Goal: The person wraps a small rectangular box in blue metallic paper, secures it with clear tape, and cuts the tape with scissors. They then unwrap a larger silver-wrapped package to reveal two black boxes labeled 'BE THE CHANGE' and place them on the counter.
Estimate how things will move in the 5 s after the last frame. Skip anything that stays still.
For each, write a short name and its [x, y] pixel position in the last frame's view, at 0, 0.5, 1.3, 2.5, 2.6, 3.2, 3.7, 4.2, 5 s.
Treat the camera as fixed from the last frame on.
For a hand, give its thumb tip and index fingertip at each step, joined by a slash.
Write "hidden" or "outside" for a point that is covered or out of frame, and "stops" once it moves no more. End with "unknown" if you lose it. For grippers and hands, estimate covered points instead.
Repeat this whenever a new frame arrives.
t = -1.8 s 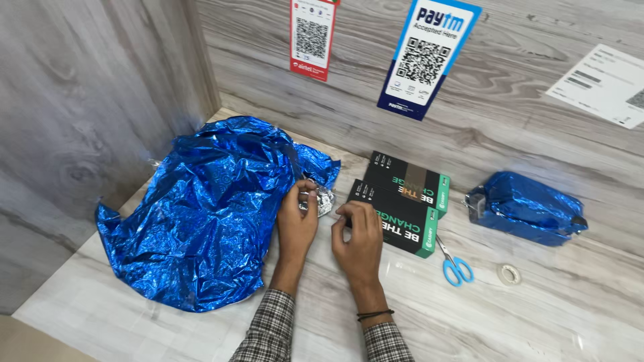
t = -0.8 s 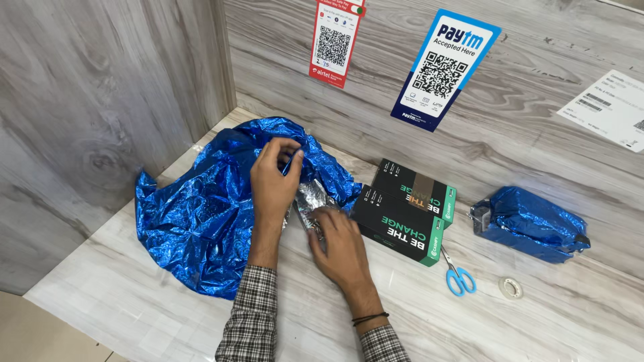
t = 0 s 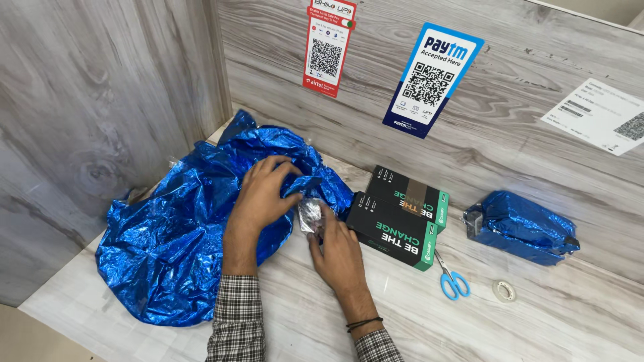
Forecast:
large blue metallic wrapping sheet: [186, 236] [189, 238] [206, 229] [227, 216] [226, 217] [237, 217] [238, 222] [233, 228] [225, 237]
smaller blue and silver wrapping sheet: [322, 191] [317, 195] [325, 214] [328, 222] [327, 222] [328, 224] [329, 226] [330, 222] [326, 226]
left hand: [302, 197]/[299, 170] [279, 167]/[274, 159] [316, 177]/[305, 167] [328, 208]/[329, 190] [326, 207]/[327, 190] [326, 205]/[336, 188] [333, 202]/[333, 191] [335, 209]/[329, 200] [332, 208]/[324, 202]
right hand: [311, 238]/[326, 205] [315, 232]/[317, 219] [333, 227]/[344, 208] [337, 216]/[342, 213] [337, 217]/[342, 212] [341, 215]/[343, 214] [347, 214]/[346, 210] [350, 216]/[350, 211] [324, 228]/[336, 220]

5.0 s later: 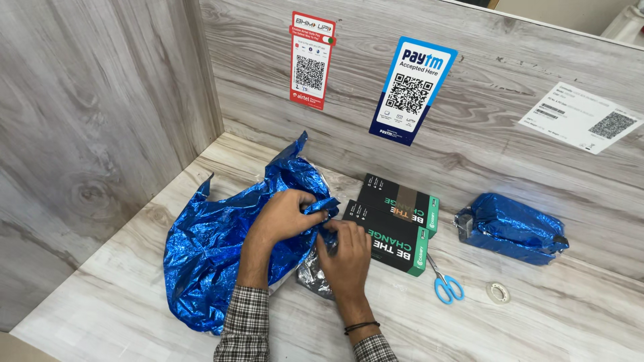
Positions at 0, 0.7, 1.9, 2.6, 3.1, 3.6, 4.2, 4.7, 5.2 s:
large blue metallic wrapping sheet: [219, 249] [221, 248] [184, 250] [189, 245] [205, 217] stops
smaller blue and silver wrapping sheet: [318, 233] [321, 224] [365, 188] [402, 196] [422, 223] [370, 230] [351, 299] [364, 255] [368, 248]
left hand: [323, 216]/[316, 210] [316, 200]/[313, 192] [259, 173]/[247, 166] [282, 207]/[260, 196] [290, 195]/[284, 179] [328, 228]/[315, 207] [345, 257]/[351, 233] [343, 236]/[343, 220] [313, 217]/[313, 206]
right hand: [316, 235]/[327, 227] [327, 229]/[333, 225] [393, 220]/[401, 221] [426, 230]/[433, 233] [452, 261]/[460, 264] [423, 249]/[422, 241] [378, 267]/[375, 256] [420, 261]/[413, 246] [446, 248]/[438, 247]

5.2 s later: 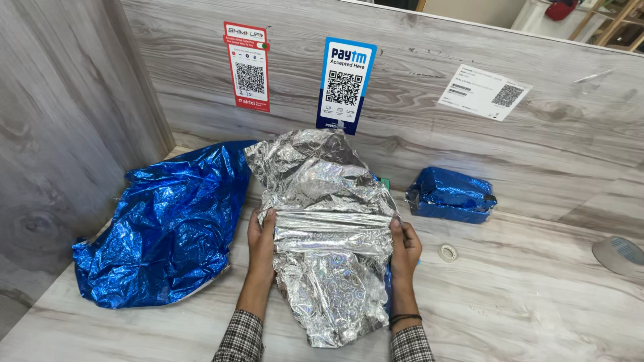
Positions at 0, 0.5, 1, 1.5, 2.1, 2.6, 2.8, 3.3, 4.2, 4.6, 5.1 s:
smaller blue and silver wrapping sheet: [327, 233] [339, 236] [332, 257] [328, 258] [320, 258] [329, 263] [329, 260] [329, 267] [310, 270] [309, 268] [316, 264]
black and green 'BE THE CHANGE' box: [310, 216] [310, 216] [310, 216] [310, 216] [310, 216] [310, 216] [310, 216] [310, 216] [375, 227] [374, 215] [406, 216]
left hand: [271, 212]/[271, 203] [274, 211]/[282, 212] [279, 224]/[279, 211] [270, 215]/[271, 212] [270, 217]/[271, 215] [267, 215]/[268, 210] [267, 214]/[270, 210] [316, 249]/[325, 228] [326, 231]/[325, 217] [322, 229]/[323, 215] [334, 230]/[329, 207]
right hand: [394, 221]/[389, 222] [408, 221]/[398, 228] [405, 222]/[400, 222] [400, 220]/[398, 219] [377, 239]/[387, 220] [402, 220]/[409, 219] [406, 222]/[416, 219] [402, 215]/[400, 220] [373, 231]/[384, 221] [373, 226]/[386, 210] [433, 221]/[446, 216]

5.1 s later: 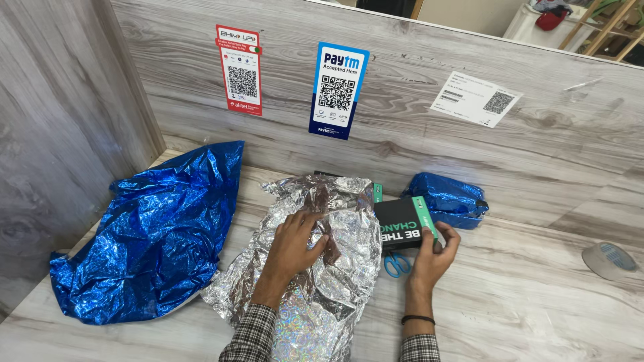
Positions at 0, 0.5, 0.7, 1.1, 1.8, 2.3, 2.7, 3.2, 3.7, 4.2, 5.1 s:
smaller blue and silver wrapping sheet: [307, 271] [323, 277] [317, 283] [316, 292] [316, 294] [317, 296] [324, 301] [326, 298] stops
black and green 'BE THE CHANGE' box: [397, 223] [400, 195] [355, 222] [323, 233] [311, 245] [310, 248] [323, 251] [323, 243] stops
blue-handled scissors: [393, 260] [393, 260] [393, 260] [393, 260] [393, 260] [386, 250] [385, 238] stops
left hand: [326, 237]/[321, 213] [343, 267]/[329, 235] [336, 265]/[319, 241] [319, 311]/[313, 279] [276, 214]/[265, 203] [289, 224]/[274, 202] [296, 216]/[290, 200] [292, 216]/[292, 210] stops
right hand: [425, 228]/[438, 222] [420, 239]/[427, 205] [394, 246]/[393, 209] [359, 251]/[367, 222] [350, 253]/[353, 232] [378, 252]/[378, 243] [363, 238]/[369, 231] [357, 240]/[364, 227] [366, 229]/[375, 215] [359, 224]/[361, 221] [360, 229]/[362, 227]

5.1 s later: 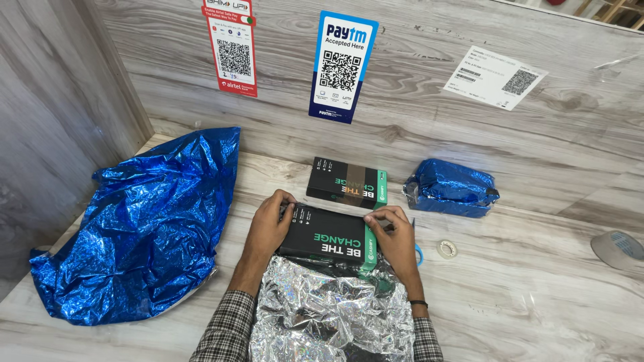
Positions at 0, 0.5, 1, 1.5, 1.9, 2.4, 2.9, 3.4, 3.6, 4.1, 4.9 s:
smaller blue and silver wrapping sheet: [332, 292] [332, 291] [333, 292] [332, 292] [333, 291] [331, 287] [332, 280] [331, 277] [328, 283] [329, 282] [334, 274]
black and green 'BE THE CHANGE' box: [328, 236] [328, 238] [329, 239] [329, 239] [329, 237] [332, 230] [335, 218] [334, 217] [336, 218] [337, 218] [339, 214]
left hand: [293, 205]/[290, 202] [293, 205]/[290, 202] [293, 205]/[291, 201] [293, 206]/[291, 201] [291, 202]/[288, 198] [285, 201]/[283, 195] [302, 202]/[294, 190] [319, 237]/[307, 190] [319, 235]/[309, 191] [321, 235]/[307, 192] [321, 234]/[311, 203]
right hand: [366, 219]/[368, 217] [365, 230]/[365, 224] [376, 221]/[380, 212] [355, 253]/[361, 212] [355, 277]/[365, 205] [355, 265]/[366, 207] [354, 256]/[367, 204] [353, 251]/[349, 221] [313, 271]/[302, 248] [302, 307]/[290, 271] [355, 234]/[355, 203]

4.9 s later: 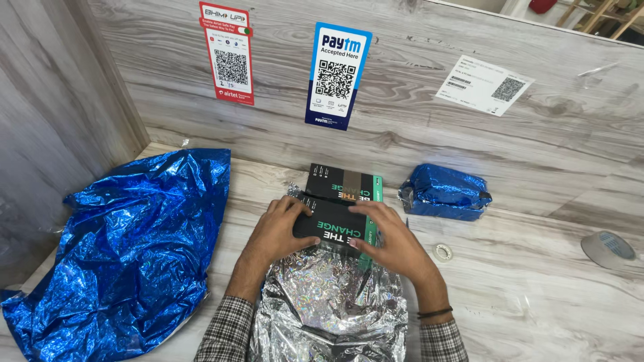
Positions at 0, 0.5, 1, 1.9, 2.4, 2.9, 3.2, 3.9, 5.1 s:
smaller blue and silver wrapping sheet: [330, 287] [326, 282] [321, 284] [331, 283] [332, 280] [331, 279] [329, 277] [319, 278] [322, 277]
left hand: [316, 244]/[307, 213] [318, 242]/[306, 211] [320, 240]/[312, 210] [341, 239]/[340, 213] [341, 239]/[340, 213] [341, 240]/[339, 214] [342, 239]/[336, 209] [311, 210]/[311, 180] [313, 204]/[313, 201]
right hand: [351, 245]/[351, 213] [360, 220]/[371, 197] [363, 208]/[367, 201] [364, 213]/[364, 206] [368, 212]/[364, 212] [364, 212]/[361, 212] [344, 211]/[348, 197] [346, 213]/[342, 194] [346, 212]/[342, 197]

